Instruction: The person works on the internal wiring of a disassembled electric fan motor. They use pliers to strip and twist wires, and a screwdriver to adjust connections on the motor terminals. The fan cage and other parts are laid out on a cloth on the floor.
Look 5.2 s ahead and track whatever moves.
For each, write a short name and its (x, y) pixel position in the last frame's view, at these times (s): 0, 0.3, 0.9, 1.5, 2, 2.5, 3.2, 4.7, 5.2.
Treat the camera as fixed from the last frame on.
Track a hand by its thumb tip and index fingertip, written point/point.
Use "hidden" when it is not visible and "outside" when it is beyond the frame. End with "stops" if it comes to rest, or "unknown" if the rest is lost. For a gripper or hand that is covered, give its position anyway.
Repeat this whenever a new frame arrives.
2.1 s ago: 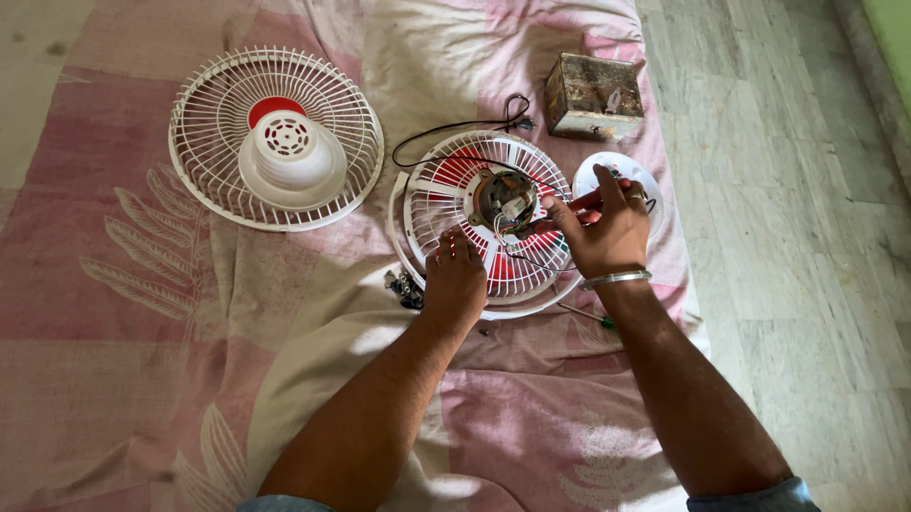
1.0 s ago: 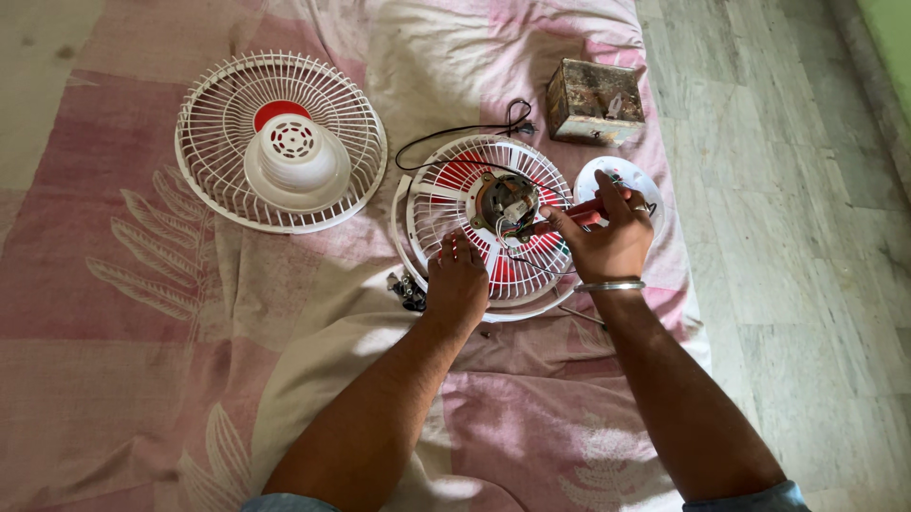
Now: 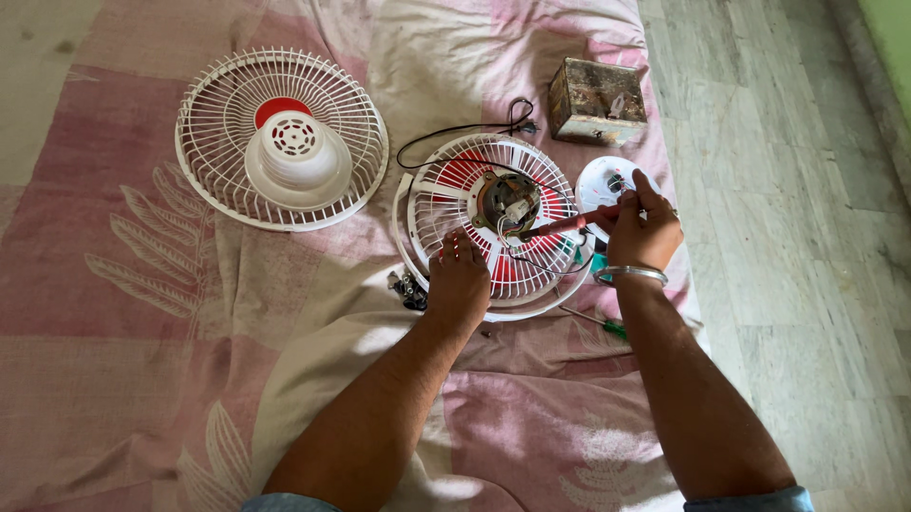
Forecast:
left hand: (476, 282)/(467, 239) (521, 251)/(503, 235) (536, 238)/(526, 232) (534, 225)/(508, 194) stops
right hand: (630, 194)/(632, 173) (626, 196)/(628, 178) (562, 220)/(558, 202) (587, 197)/(593, 193) (575, 191)/(586, 180) (567, 193)/(585, 177) (575, 179)/(586, 184) (540, 201)/(586, 166) (547, 208)/(593, 172)

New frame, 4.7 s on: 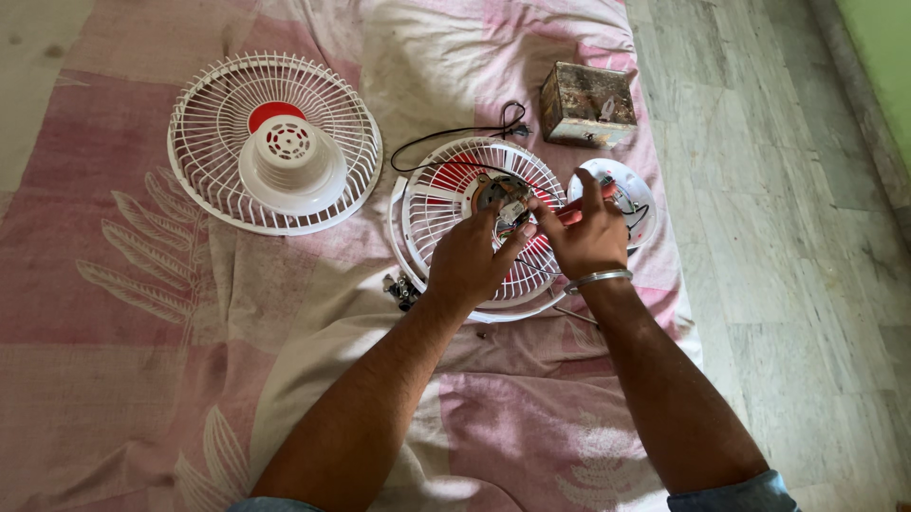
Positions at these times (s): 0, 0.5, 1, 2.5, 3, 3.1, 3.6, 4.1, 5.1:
red-handled pliers: (564, 212) (567, 216) (550, 215) (546, 207) (549, 211) (550, 210) (556, 208) (553, 217) (562, 214)
left hand: (531, 229)/(500, 203) (530, 229)/(500, 203) (524, 233)/(502, 207) (526, 207)/(529, 194) (531, 214)/(531, 201) (534, 218)/(533, 205) (536, 223)/(535, 198) (528, 215)/(525, 187) (541, 224)/(537, 204)
right hand: (533, 206)/(578, 172) (540, 213)/(585, 177) (538, 235)/(544, 175) (547, 199)/(539, 186) (529, 234)/(573, 198) (529, 231)/(576, 198) (534, 224)/(587, 175) (544, 217)/(547, 194) (536, 223)/(589, 184)

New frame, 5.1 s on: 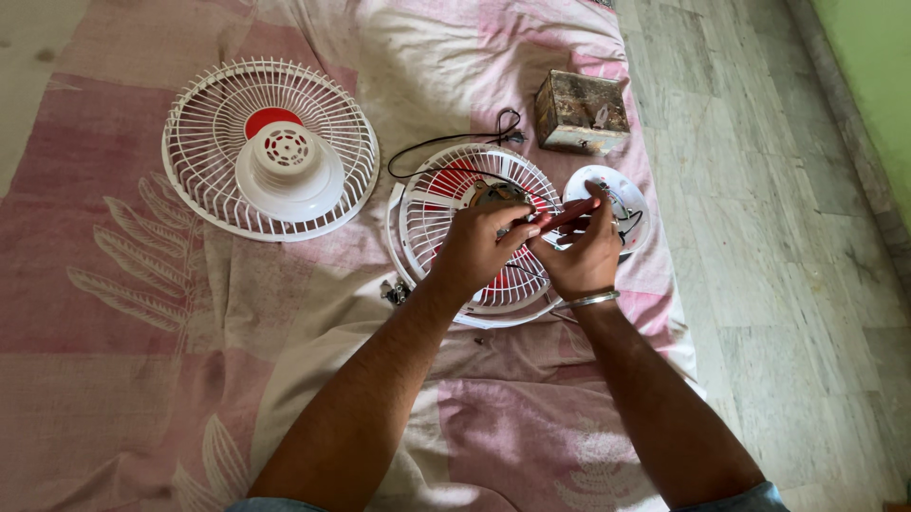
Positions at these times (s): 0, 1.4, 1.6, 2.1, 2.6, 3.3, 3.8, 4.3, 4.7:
left hand: (537, 228)/(533, 209) (533, 238)/(537, 189) (534, 241)/(536, 186) (534, 240)/(542, 187) (534, 238)/(539, 187) (532, 238)/(535, 188) (533, 243)/(536, 185) (531, 240)/(534, 184) (536, 246)/(543, 199)
right hand: (531, 228)/(583, 189) (540, 219)/(606, 178) (553, 217)/(618, 171) (573, 223)/(562, 197) (579, 200)/(578, 202) (555, 215)/(606, 173) (571, 198)/(579, 174) (563, 219)/(558, 184) (574, 201)/(566, 187)

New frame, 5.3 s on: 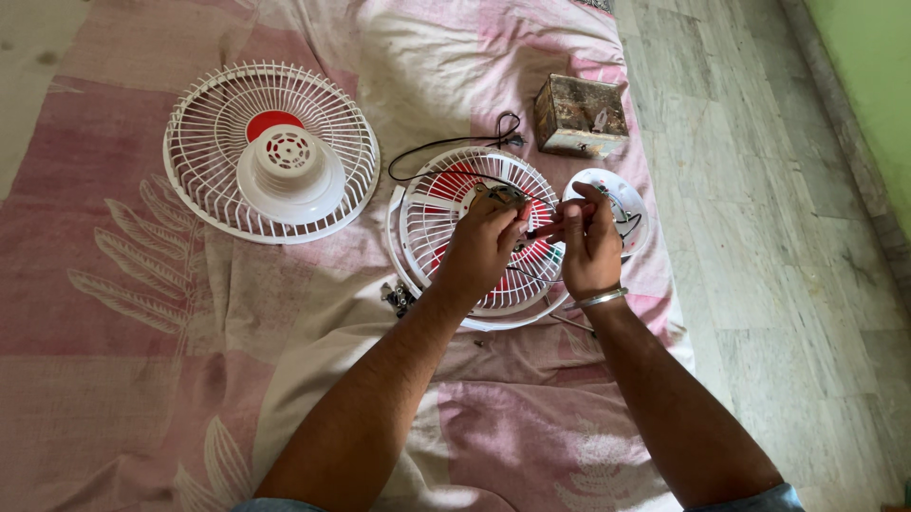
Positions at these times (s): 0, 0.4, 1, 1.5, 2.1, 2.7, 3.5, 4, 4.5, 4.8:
left hand: (524, 222)/(527, 207) (530, 234)/(537, 207) (526, 233)/(530, 190) (528, 227)/(525, 181) (533, 244)/(535, 186) (536, 258)/(551, 204) (526, 238)/(524, 185) (529, 250)/(538, 194) (529, 244)/(537, 192) (522, 249)/(543, 206)
right hand: (570, 207)/(577, 188) (576, 210)/(593, 184) (566, 220)/(615, 178) (562, 211)/(568, 192) (551, 229)/(540, 199) (554, 217)/(591, 177) (582, 202)/(576, 181) (580, 193)/(556, 198) (588, 198)/(584, 207) (544, 219)/(598, 192)

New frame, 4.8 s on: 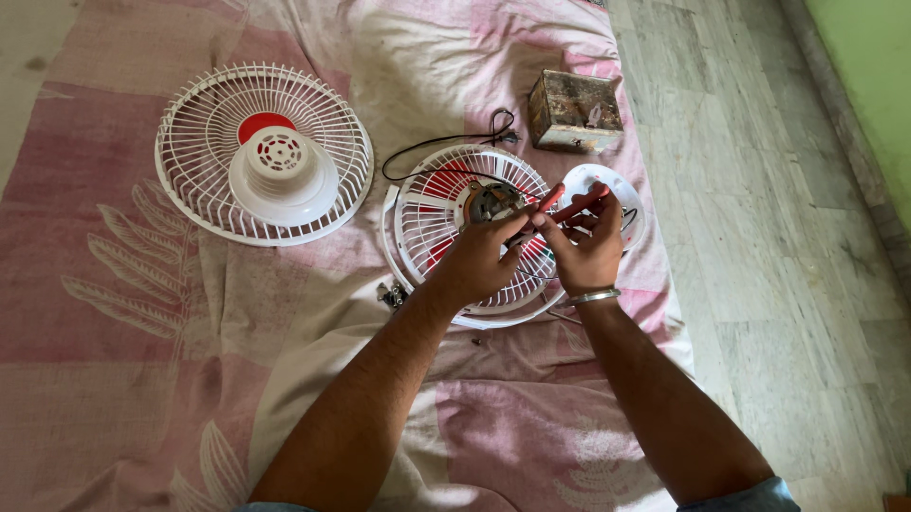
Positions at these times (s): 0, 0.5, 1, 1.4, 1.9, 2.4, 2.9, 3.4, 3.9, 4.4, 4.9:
red-handled pliers: (554, 216) (556, 219) (538, 227) (545, 227) (559, 223) (543, 224) (543, 231) (546, 225) (556, 222) (551, 240) (605, 263)
left hand: (517, 248)/(536, 205) (521, 248)/(523, 189) (522, 252)/(532, 192) (521, 244)/(531, 192) (524, 248)/(532, 190) (524, 248)/(526, 188) (526, 256)/(527, 196) (529, 271)/(554, 233) (486, 234)/(471, 191) (466, 299)/(450, 258) (470, 296)/(453, 263)
right hand: (538, 218)/(592, 190) (562, 224)/(594, 183) (558, 209)/(546, 194) (565, 216)/(572, 213) (545, 222)/(603, 187) (552, 220)/(555, 195) (558, 208)/(564, 213) (524, 231)/(569, 197) (545, 211)/(583, 202) (527, 255)/(562, 222) (682, 259)/(647, 266)

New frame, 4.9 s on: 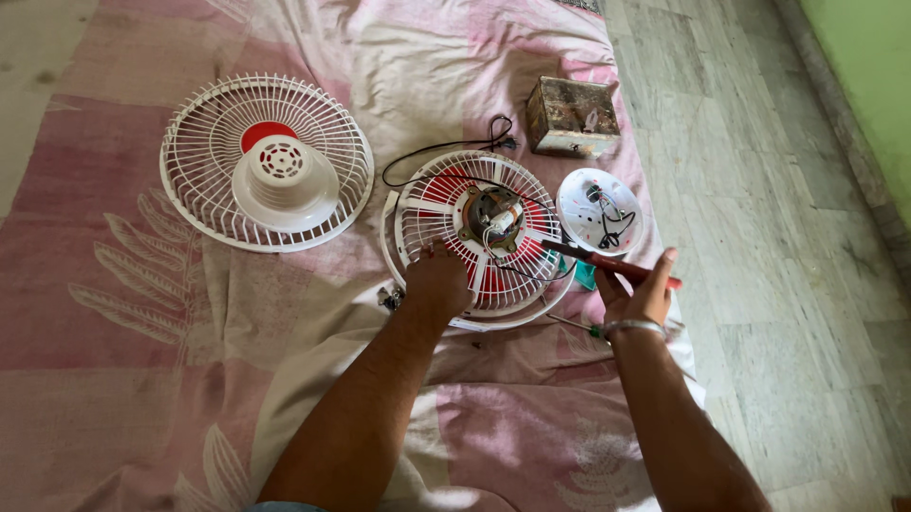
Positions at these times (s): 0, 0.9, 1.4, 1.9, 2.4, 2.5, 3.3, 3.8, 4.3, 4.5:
red-handled pliers: (604, 262) (612, 282) (617, 279) (586, 277) (555, 284) (555, 285) (553, 282) (558, 279) (552, 288) (546, 288)
left hand: (470, 298)/(452, 266) (479, 338)/(485, 323) (427, 317)/(433, 309) (485, 368)/(481, 312) (488, 363)/(482, 311) (489, 360)/(482, 307) (490, 318)/(458, 263) (490, 316)/(462, 266) (528, 315)/(512, 284) (509, 292)/(516, 299)
right hand: (680, 256)/(647, 264) (681, 288)/(652, 292) (684, 286)/(650, 286) (623, 273)/(617, 278) (586, 277)/(592, 273) (588, 279)/(591, 275) (598, 278)/(588, 274) (597, 280)/(597, 276) (548, 313)/(586, 289) (535, 327)/(579, 297)

